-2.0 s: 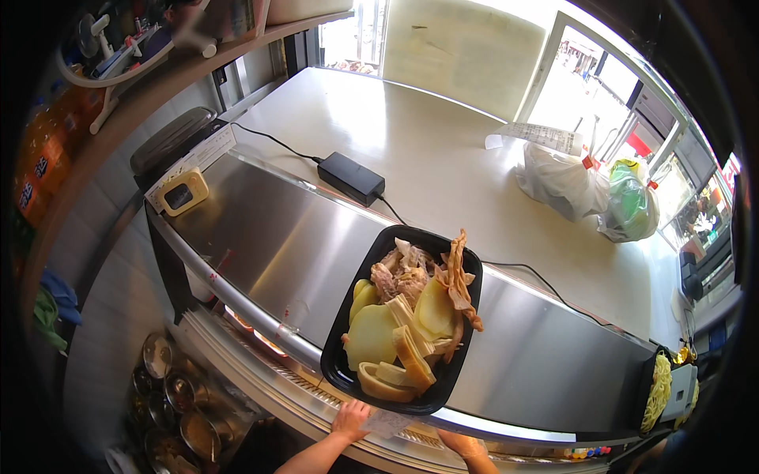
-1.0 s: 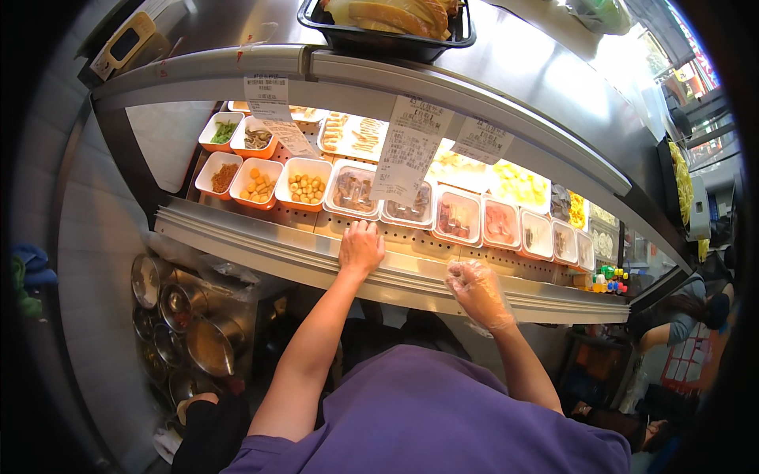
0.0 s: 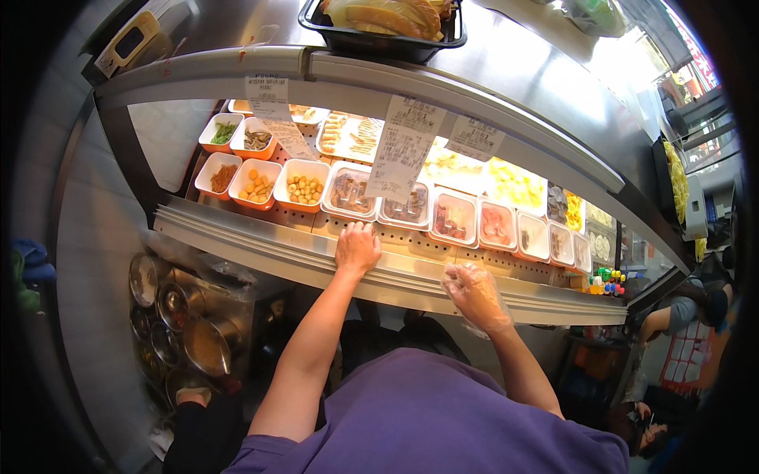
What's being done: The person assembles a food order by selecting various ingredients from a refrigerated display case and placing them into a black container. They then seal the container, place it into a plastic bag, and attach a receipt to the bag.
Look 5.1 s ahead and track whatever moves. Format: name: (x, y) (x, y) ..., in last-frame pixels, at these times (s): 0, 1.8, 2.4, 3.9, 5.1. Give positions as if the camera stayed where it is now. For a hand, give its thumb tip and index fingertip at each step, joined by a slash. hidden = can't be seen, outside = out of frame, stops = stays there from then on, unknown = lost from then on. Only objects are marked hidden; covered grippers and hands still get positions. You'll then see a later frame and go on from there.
clear plastic tub lid: (350, 191) (350, 191) (350, 191) (296, 209) (294, 210)
left hand: (376, 239)/(370, 234) (375, 237)/(369, 235) (375, 238)/(369, 234) (308, 235)/(303, 238) (306, 237)/(302, 240)

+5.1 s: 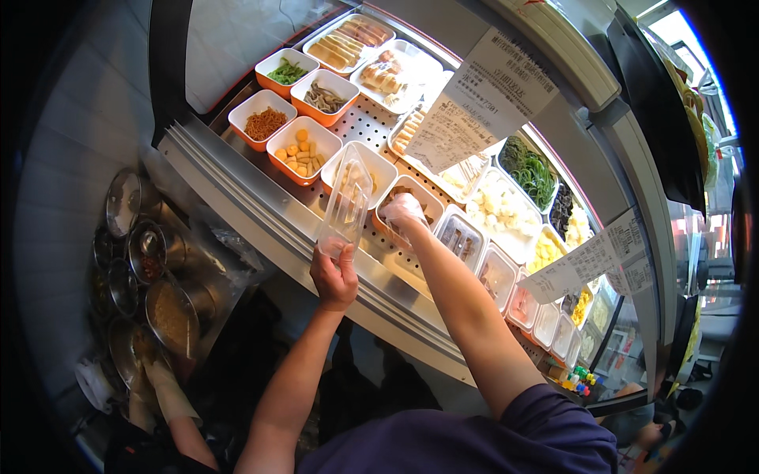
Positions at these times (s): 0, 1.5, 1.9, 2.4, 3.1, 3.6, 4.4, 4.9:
clear plastic tub lid: (346, 207) (414, 213) stops
handful of sliced meat strips: (398, 201) (660, 80) stops
left hand: (346, 245)/(340, 246) (393, 236)/(404, 235) (389, 236)/(402, 232) (400, 247)/(405, 231) (398, 244)/(401, 232) (398, 246)/(402, 231) (403, 247)/(399, 230) (522, 337)/(525, 332)

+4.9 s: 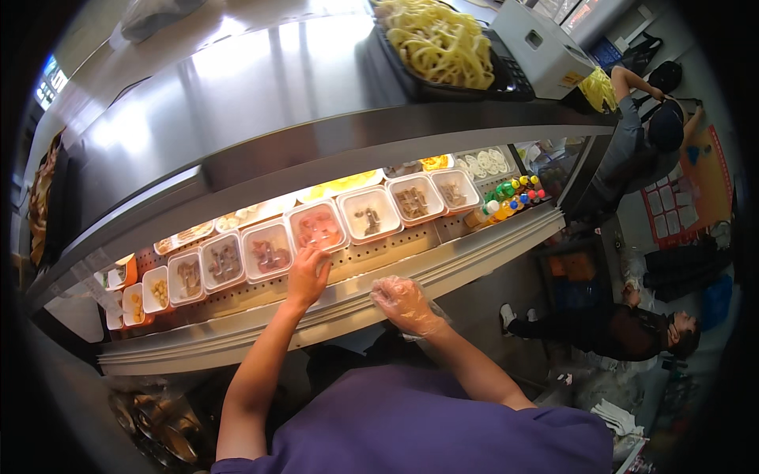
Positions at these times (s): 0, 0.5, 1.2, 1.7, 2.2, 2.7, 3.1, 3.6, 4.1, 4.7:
clear plastic tub lid: (455, 190) (455, 190) (443, 206) (423, 230) (428, 227) (465, 198) (454, 199) stops
handful of brown shredded meat: (453, 193) (453, 193) (453, 193) (467, 191) (481, 188) (496, 185) (529, 206) (485, 219) (28, 157) (39, 181)
left hand: (330, 263)/(328, 257) (416, 235)/(414, 221) (438, 186)/(433, 184) (418, 217)/(411, 214) (421, 222)/(415, 224) (450, 211)/(452, 204) (456, 220)/(459, 209) (433, 248)/(432, 242) (215, 311)/(212, 308) (219, 313)/(218, 312)
right hand: (378, 295)/(383, 293) (494, 238)/(494, 236) (444, 200)/(441, 189) (444, 202)/(440, 191) (450, 191)/(445, 184) (498, 187)/(489, 180) (531, 214)/(522, 202) (512, 211)/(474, 183) (45, 163)/(42, 156) (44, 163)/(46, 149)

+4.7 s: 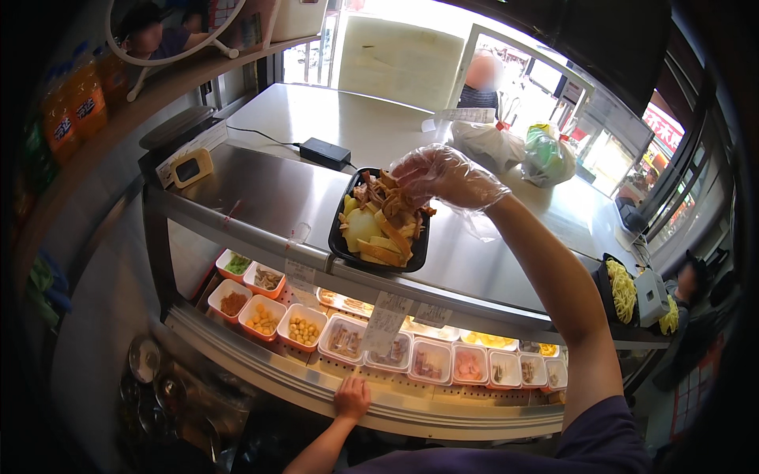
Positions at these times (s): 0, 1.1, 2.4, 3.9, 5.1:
right hand: (407, 193)/(398, 177) (573, 352)/(575, 342) (479, 394)/(479, 391) (545, 318)/(542, 315) (543, 327)/(539, 321)

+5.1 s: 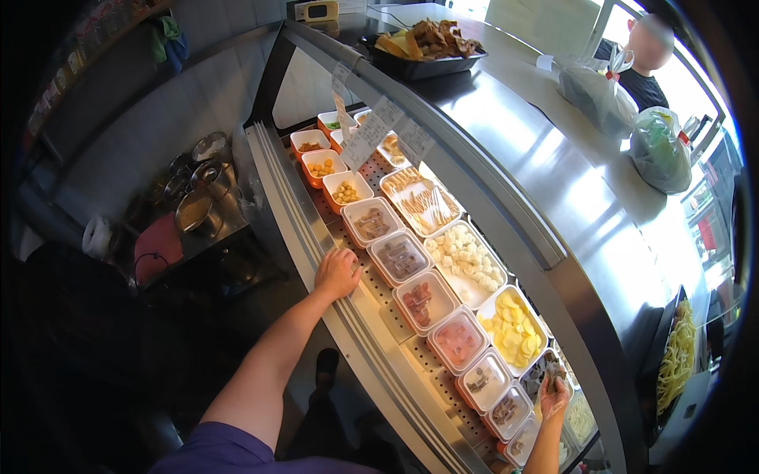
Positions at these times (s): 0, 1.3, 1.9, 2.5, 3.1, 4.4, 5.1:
handful of dark kelp slices: (554, 371) (406, 36) (403, 29) stops
dark kelp piece: hidden hidden hidden hidden hidden outside (451, 43)
left hand: (361, 267)/(355, 263) (366, 288)/(368, 281) (361, 285)/(364, 275) (348, 273)/(350, 266) (347, 268)/(348, 264) (363, 292)/(365, 287) (356, 264)/(366, 266)
right hand: (559, 381)/(560, 371) (413, 38)/(427, 34) (399, 54)/(409, 63) (540, 397)/(547, 392) (539, 384)/(543, 381) outside (383, 221)/(369, 230)

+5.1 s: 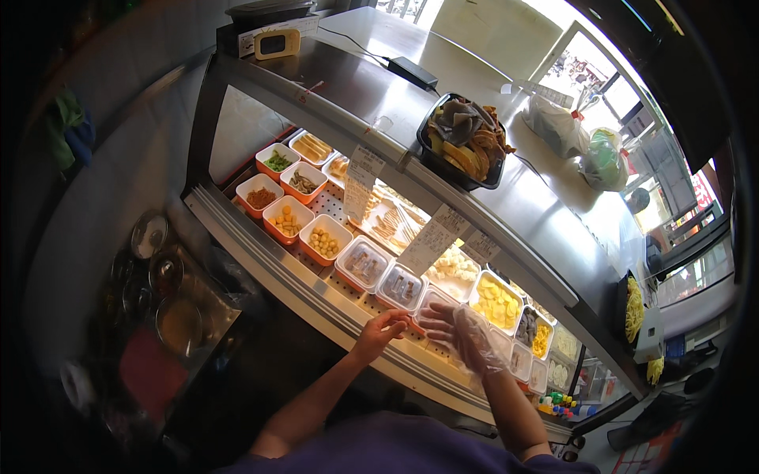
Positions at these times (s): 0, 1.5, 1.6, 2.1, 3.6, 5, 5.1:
black food box with clear lid: hidden hidden hidden hidden (401, 461) (282, 371) (280, 371)
left hand: (400, 321)/(404, 317) (343, 444)/(327, 435) (347, 456)/(331, 448) outside (387, 473)/(407, 441) (256, 358)/(282, 342) (248, 360)/(274, 343)
right hand: (460, 306)/(429, 306) (337, 400)/(333, 394) (339, 410)/(333, 404) unknown

